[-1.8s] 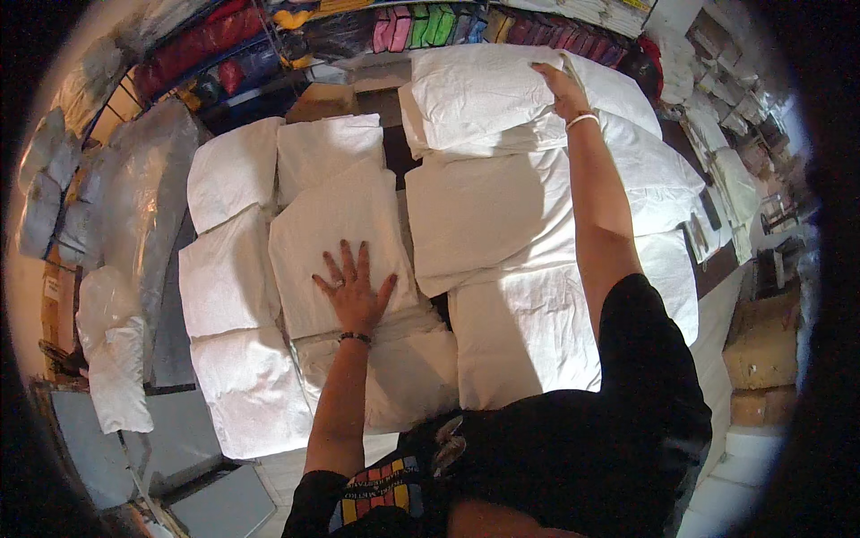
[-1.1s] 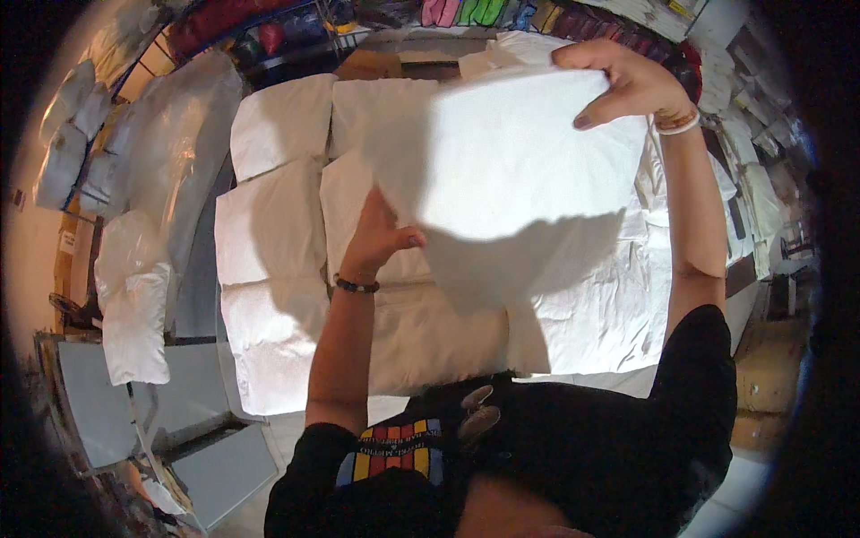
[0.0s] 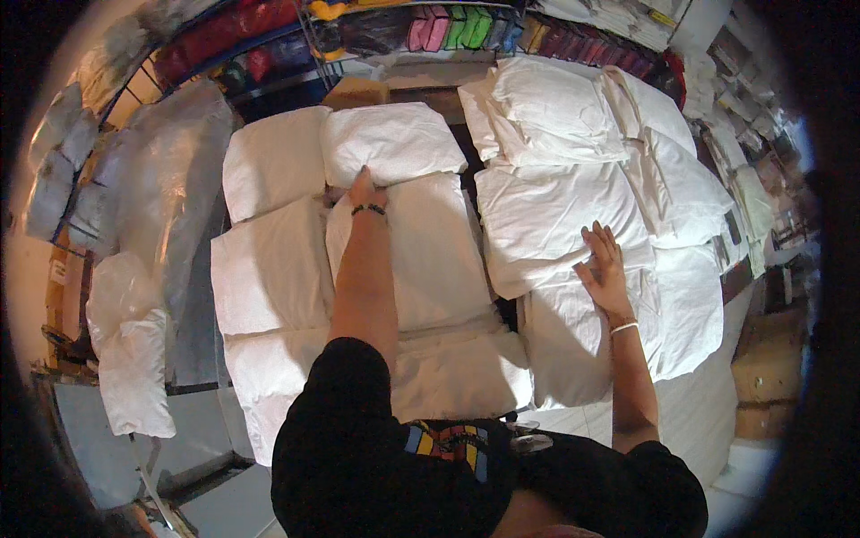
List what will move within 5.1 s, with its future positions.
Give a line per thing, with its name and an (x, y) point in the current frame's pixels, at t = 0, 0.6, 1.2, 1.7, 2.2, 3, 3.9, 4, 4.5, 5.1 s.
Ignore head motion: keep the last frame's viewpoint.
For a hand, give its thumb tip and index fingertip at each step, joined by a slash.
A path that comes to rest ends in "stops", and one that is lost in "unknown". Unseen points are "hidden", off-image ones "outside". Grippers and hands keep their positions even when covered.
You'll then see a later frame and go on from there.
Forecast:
folded white cloth: (575, 343) (575, 343) (575, 343) (575, 343) (600, 347) (643, 403) (355, 236) (362, 213) (419, 270) (469, 307)
left hand: (365, 164)/(369, 163) (464, 224)/(460, 207) (363, 198)/(367, 177) (439, 259)/(430, 219) (537, 362)/(529, 358) (565, 373)/(566, 359) (289, 222)/(302, 180) (288, 237)/(302, 184) (388, 284)/(403, 269) (509, 336)/(509, 325)
right hand: (580, 266)/(587, 231) (576, 262)/(586, 230) (578, 264)/(586, 229) (564, 277)/(575, 238) (640, 347)/(659, 329) (681, 358)/(692, 326) (563, 305)/(578, 273) (563, 306)/(577, 274) (561, 307)/(577, 277) (629, 305)/(656, 293)

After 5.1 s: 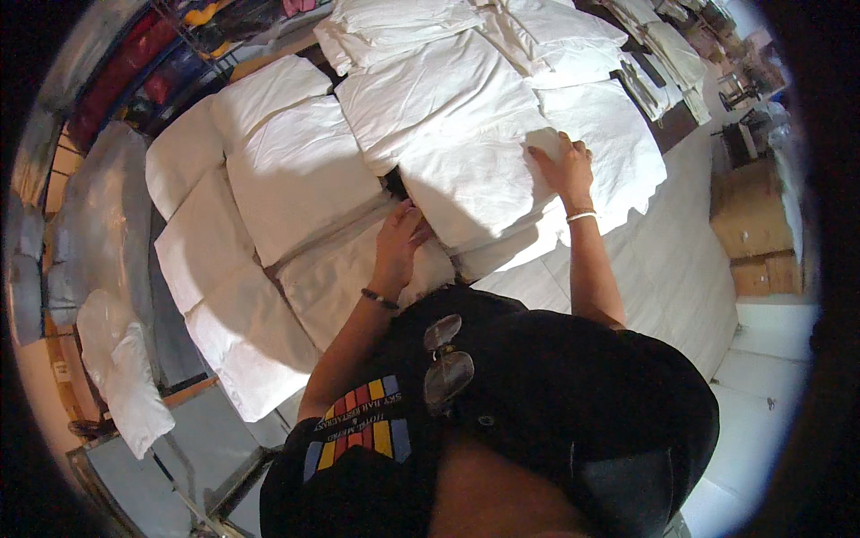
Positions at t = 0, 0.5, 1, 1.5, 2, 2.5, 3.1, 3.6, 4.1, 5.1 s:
folded white cloth: (481, 182) (478, 176) (493, 183) (518, 158) (239, 102) (302, 167) stops
folded white cloth: (433, 94) (433, 94) (433, 94) (433, 94) (433, 94) (433, 94) (431, 93) (427, 93) (457, 28) (202, 36)
left hand: (410, 214)/(411, 206) (433, 193)/(423, 180) (437, 217)/(418, 193) (478, 178)/(485, 131) (225, 140)/(234, 114) (291, 193)/(297, 188) (383, 200)/(374, 182) (366, 178)/(333, 149) (352, 154)/(315, 129) (201, 43)/(204, 33)
right hand: (532, 152)/(563, 135) (537, 158)/(557, 153) (552, 188)/(564, 191) (566, 203)/(561, 184) (544, 152)/(543, 133) (488, 113)/(504, 99) (495, 78)/(515, 82) (474, 79)/(460, 86) (486, 32)/(469, 17) (477, 153)/(484, 127)

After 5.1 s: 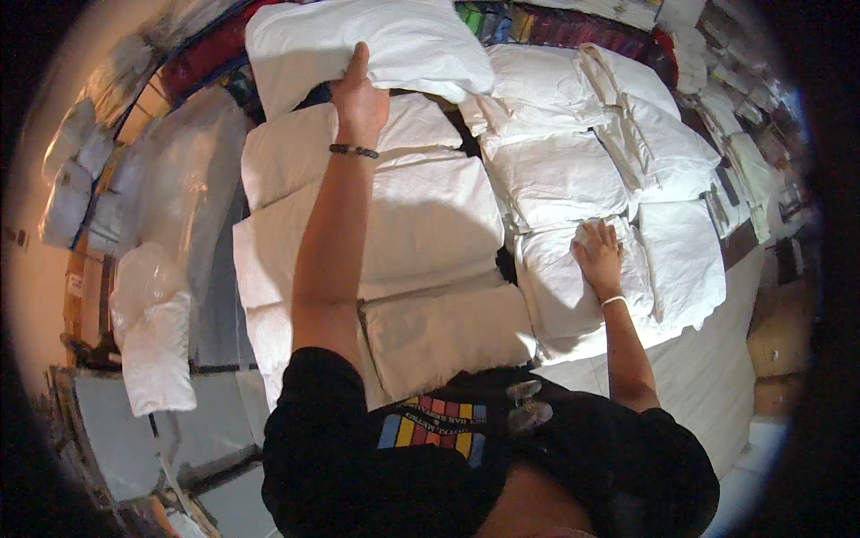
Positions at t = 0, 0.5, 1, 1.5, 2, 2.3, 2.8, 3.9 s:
folded white cloth: (365, 47) (394, 131) stops
folded white cloth: (575, 276) (575, 276) (575, 276) (575, 276) (580, 272) (588, 267) (495, 328) (477, 354)
left hand: (364, 55)/(364, 44) (411, 163)/(394, 155) (422, 157)/(400, 137) (527, 293)/(516, 272) (547, 283)/(526, 267) (578, 271)/(561, 256) (421, 353)/(398, 328) (544, 281)/(528, 260)
right hand: (576, 247)/(587, 224) (581, 251)/(590, 229) (579, 246)/(588, 227) (565, 258)/(571, 232) (618, 280)/(631, 264) (617, 273)/(629, 261) (550, 310)/(546, 271) (614, 321)/(608, 314)

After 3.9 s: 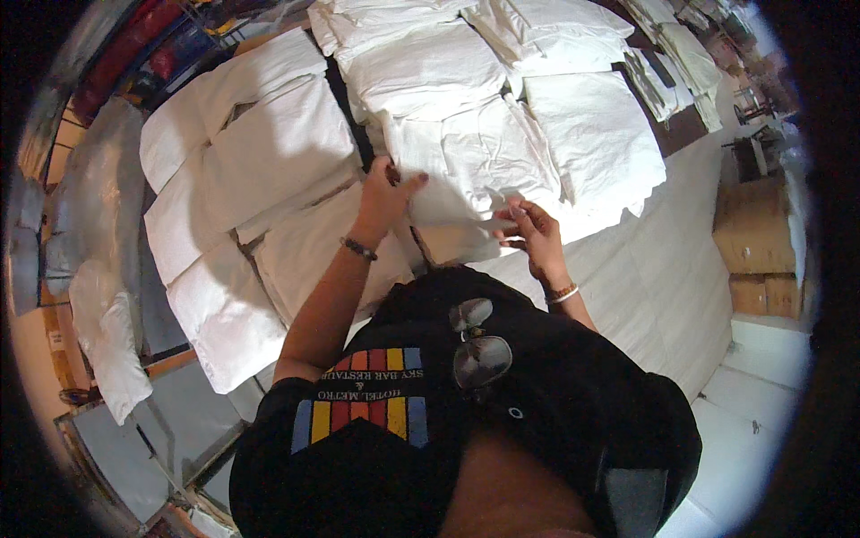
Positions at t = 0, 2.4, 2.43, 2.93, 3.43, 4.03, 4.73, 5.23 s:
folded white cloth: (468, 161) (279, 148) stops
folded white cloth: hidden (463, 182) (463, 181) (430, 184) (181, 309) (243, 299) (232, 310) hidden
folded white cloth: hidden hidden hidden hidden (466, 195) (466, 195) (460, 195) (254, 231)
left hand: (420, 179)/(401, 161) (419, 207)/(425, 206) (414, 200)/(422, 202) (402, 207)/(406, 198) (157, 367)/(156, 361) (201, 312)/(188, 315) (435, 190)/(447, 194) (195, 311)/(204, 304)
right hand: (512, 209)/(507, 203) (483, 220)/(476, 197) (488, 210)/(483, 192) (459, 258)/(444, 208) (446, 172)/(432, 149) (460, 258)/(441, 221) (469, 245)/(454, 213) (472, 219)/(469, 177)

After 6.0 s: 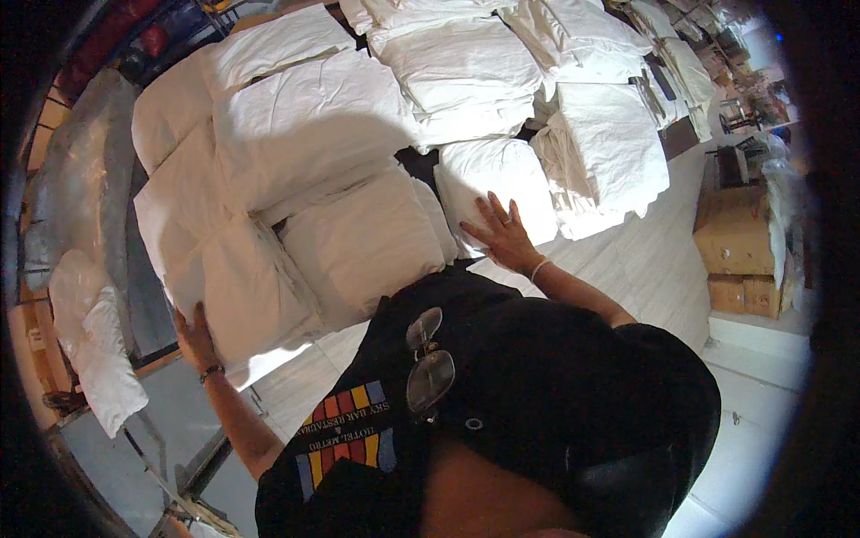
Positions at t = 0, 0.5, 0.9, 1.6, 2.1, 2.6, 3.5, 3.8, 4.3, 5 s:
folded white cloth: (494, 191) (496, 151) (457, 183) (228, 291) (233, 295) (242, 312) stops
folded white cloth: hidden (499, 211) (499, 211) (499, 211) (496, 186) (447, 211) (384, 216) (366, 204) (308, 187) (193, 194)
left hand: (195, 306)/(177, 301) (339, 218)/(355, 201) (412, 200)/(416, 181) (240, 330)/(234, 317) (256, 332)/(259, 315) (387, 220)/(418, 203) (302, 246)/(333, 221) (304, 238)/(337, 210) (254, 218)/(258, 200) (162, 209)/(145, 214)
right hand: (484, 246)/(466, 220) (538, 172)/(526, 164) (493, 261)/(487, 240) (456, 236)/(452, 196) (485, 217)/(485, 194) (462, 301)/(437, 267) (445, 141)/(436, 127) (411, 126)/(404, 122) (446, 124)/(438, 110) (444, 164)/(443, 149)

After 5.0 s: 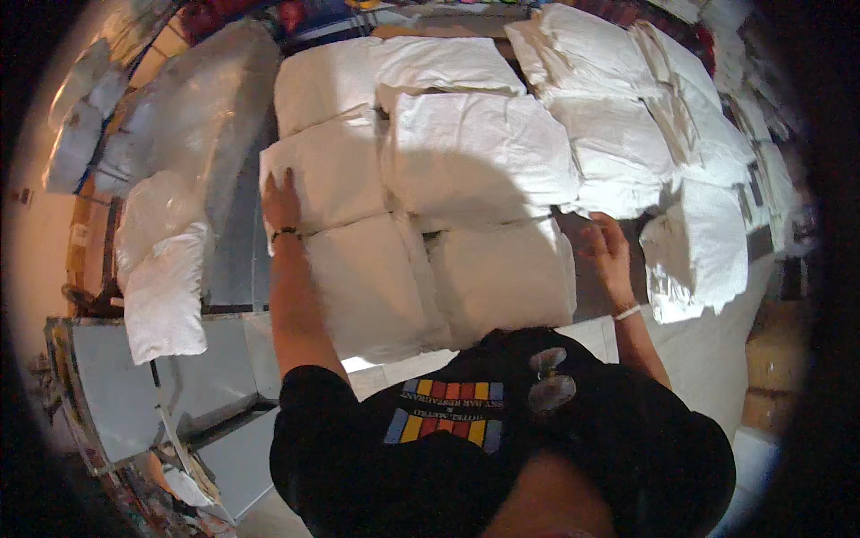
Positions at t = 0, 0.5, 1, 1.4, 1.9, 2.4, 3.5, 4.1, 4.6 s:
folded white cloth: (705, 245) (705, 245) (705, 245) (715, 241) (704, 243) (696, 235) (455, 171) (299, 7) (317, 83)
left hand: (290, 174)/(267, 172) (390, 218)/(374, 210) (398, 271)/(394, 248) (394, 260)/(395, 233) (509, 287)/(511, 252) (513, 280)/(510, 250) (449, 182)/(459, 168) (284, 40)/(286, 35) (323, 123)/(305, 112)
right hand: (591, 228)/(590, 214) (518, 189)/(541, 141) (604, 209)/(628, 175) (694, 236)/(705, 227) (704, 234)/(721, 218) (728, 224)/(738, 226) (526, 249)/(511, 232) (519, 321)/(508, 264) (514, 321)/(497, 264)

